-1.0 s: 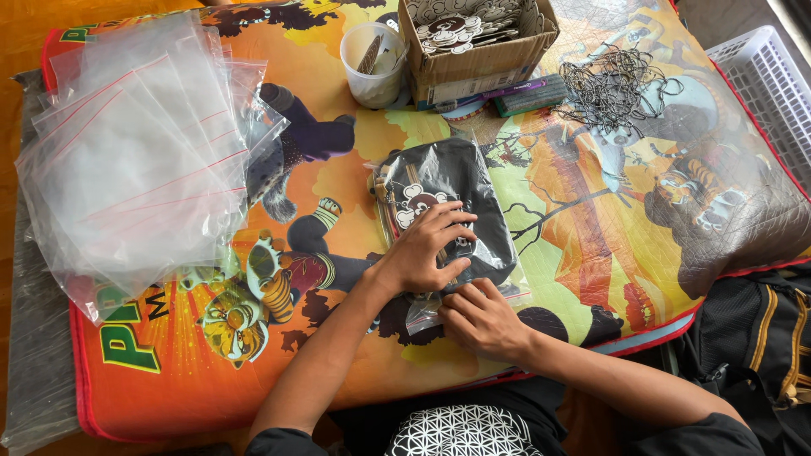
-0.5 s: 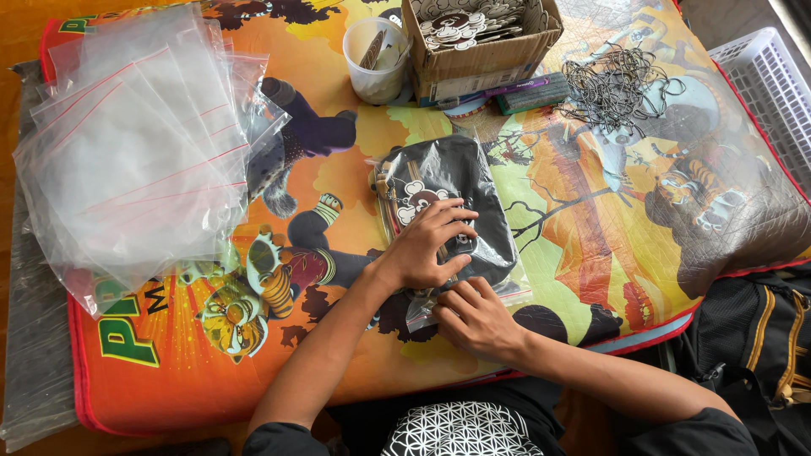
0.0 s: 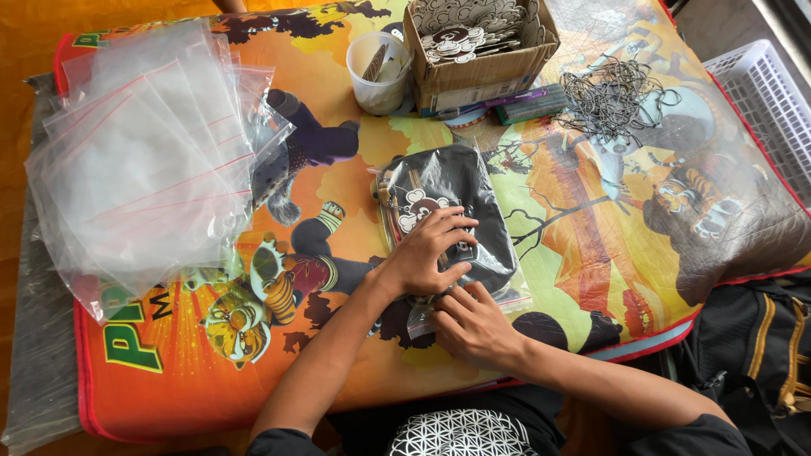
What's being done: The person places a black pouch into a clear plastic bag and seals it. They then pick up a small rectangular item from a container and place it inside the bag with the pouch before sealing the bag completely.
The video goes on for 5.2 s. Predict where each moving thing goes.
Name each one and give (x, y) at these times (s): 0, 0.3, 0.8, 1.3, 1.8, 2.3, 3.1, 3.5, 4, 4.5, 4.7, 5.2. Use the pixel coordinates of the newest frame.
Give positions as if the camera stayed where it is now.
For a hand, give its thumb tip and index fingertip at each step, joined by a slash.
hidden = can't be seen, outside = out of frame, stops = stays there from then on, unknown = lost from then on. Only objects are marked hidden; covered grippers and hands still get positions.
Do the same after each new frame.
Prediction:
black pouch in clear zip bag: (447, 231) (438, 241) (437, 263) (510, 232) (504, 239) (472, 244) (463, 239) (460, 247) (468, 254) (472, 248) stops
left hand: (468, 266)/(474, 245) (442, 286)/(463, 267) (450, 337)/(460, 293) (514, 287)/(528, 251) (513, 289)/(518, 267) (481, 250)/(484, 204) (464, 258)/(467, 210) (396, 212)/(414, 202) (417, 215)/(406, 228) (417, 218)/(411, 231) (420, 221)/(409, 234) (419, 230)/(407, 238)
right hand: (430, 319)/(441, 319) (458, 266)/(474, 263) (461, 205)/(474, 189) (563, 194)/(559, 185) (518, 238)/(491, 216) (470, 277)/(468, 225) (451, 285)/(464, 212) (451, 291)/(465, 216) (465, 327)/(466, 237) (471, 312)/(476, 226) (470, 311)/(474, 227) (477, 306)/(475, 227)

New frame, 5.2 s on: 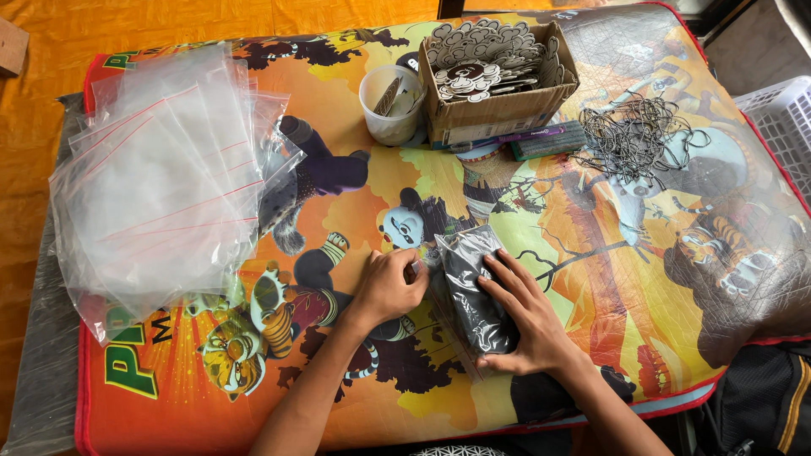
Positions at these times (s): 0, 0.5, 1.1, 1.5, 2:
black pouch in clear zip bag: (476, 294) (476, 294) (483, 294) (531, 284) (431, 363)
left hand: (423, 272)/(410, 280) (431, 278)/(414, 284) (434, 281)/(419, 289) (438, 292)/(430, 297) (337, 404)/(341, 413)
right hand: (477, 364)/(479, 280) (477, 363)/(479, 279) (497, 360)/(500, 269) (626, 266)/(611, 240) (506, 305)/(499, 289)

